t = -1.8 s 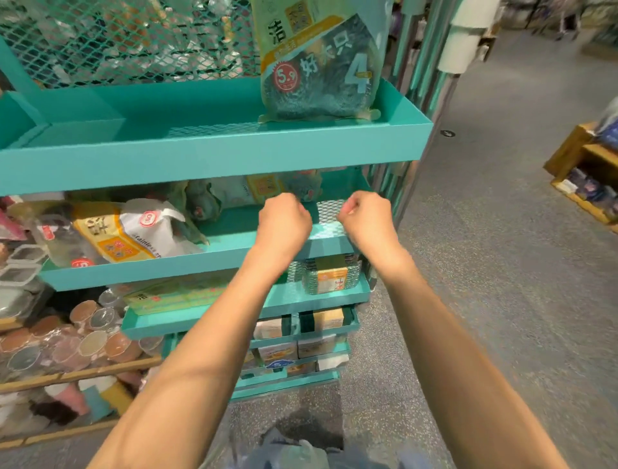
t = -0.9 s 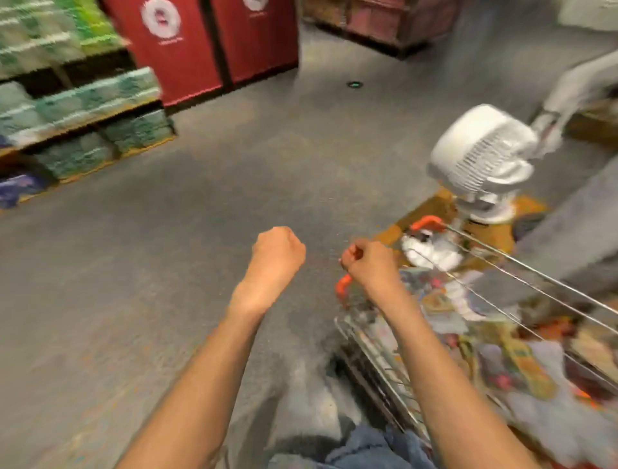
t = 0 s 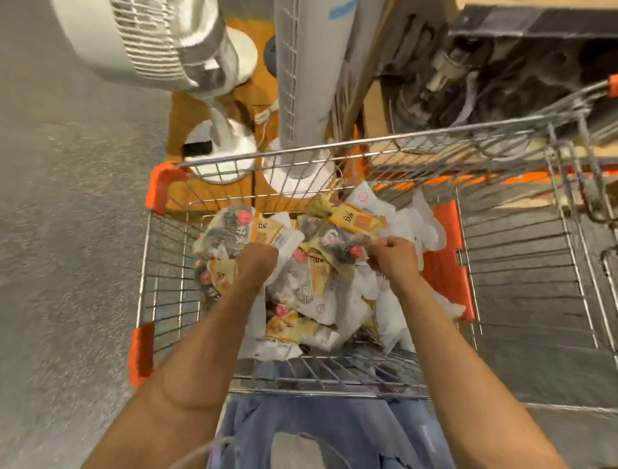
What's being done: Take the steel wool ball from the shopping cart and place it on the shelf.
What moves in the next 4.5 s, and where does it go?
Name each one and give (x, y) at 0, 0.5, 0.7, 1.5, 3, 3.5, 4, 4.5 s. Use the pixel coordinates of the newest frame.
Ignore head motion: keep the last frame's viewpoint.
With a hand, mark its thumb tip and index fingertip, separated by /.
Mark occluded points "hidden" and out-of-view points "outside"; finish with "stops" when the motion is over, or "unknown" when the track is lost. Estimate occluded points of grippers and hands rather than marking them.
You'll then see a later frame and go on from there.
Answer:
narrow white and yellow steel wool pack: (350, 230) (354, 228) (362, 231) (133, 286) hidden hidden hidden hidden
left hand: (272, 251)/(272, 256) (341, 226)/(332, 230) (352, 236)/(352, 231) (161, 338)/(136, 291) unknown
right hand: (368, 249)/(372, 255) (356, 255)/(358, 255) (362, 255)/(362, 257) (193, 312)/(220, 322) unknown

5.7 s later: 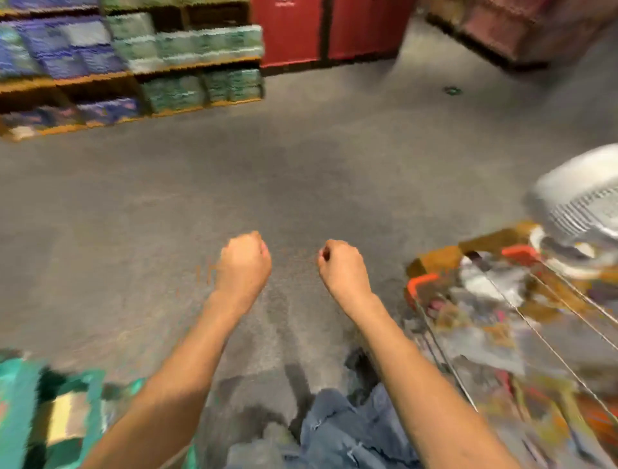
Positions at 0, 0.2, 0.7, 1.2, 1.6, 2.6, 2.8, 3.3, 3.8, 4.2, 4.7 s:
narrow white and yellow steel wool pack: hidden hidden outside (584, 430) (552, 419) outside (540, 286) outside outside outside outside
left hand: (259, 237)/(257, 247) (395, 256)/(388, 261) (586, 374)/(568, 379) (570, 387)/(545, 380) (551, 394)/(527, 382) outside (517, 277)/(506, 256) (15, 357)/(5, 336) outside outside outside
right hand: (326, 250)/(326, 255) (452, 299)/(446, 300) outside outside (567, 450)/(564, 457) outside (538, 254)/(544, 228) (62, 340)/(41, 312) outside outside outside

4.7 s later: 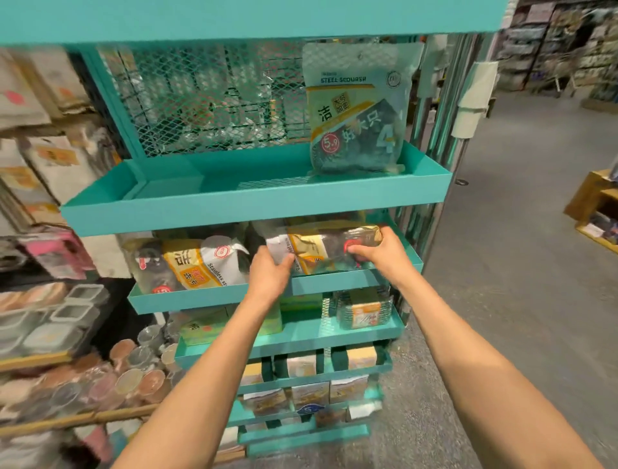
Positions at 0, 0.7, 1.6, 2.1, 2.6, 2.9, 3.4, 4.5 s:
left hand: (291, 252)/(276, 253) (273, 248)/(269, 261) (292, 253)/(285, 248) (454, 342)/(446, 341) outside unknown
right hand: (344, 250)/(362, 238) (358, 242)/(357, 245) (361, 251)/(363, 242) (509, 410)/(503, 406) outside unknown

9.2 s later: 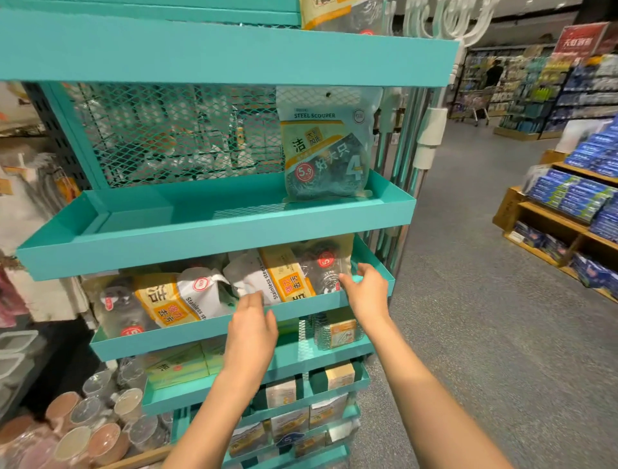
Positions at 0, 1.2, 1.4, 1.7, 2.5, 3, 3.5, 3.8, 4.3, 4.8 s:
wide steel scourer four-pack: hidden hidden hidden hidden hidden hidden hidden hidden (498, 468) (198, 166)

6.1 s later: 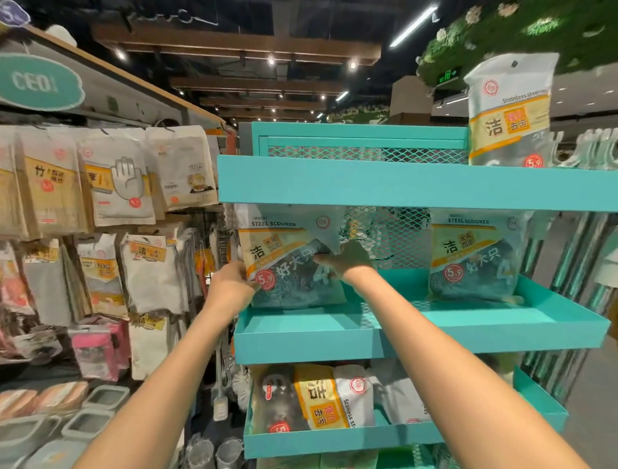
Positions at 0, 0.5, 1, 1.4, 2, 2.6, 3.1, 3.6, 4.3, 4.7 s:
wide steel scourer four-pack: hidden hidden hidden hidden hidden hidden hidden hidden outside (436, 286)
left hand: (262, 280)/(256, 272) (316, 275)/(311, 276) outside unknown
right hand: (314, 257)/(326, 257) (373, 268)/(369, 263) outside unknown

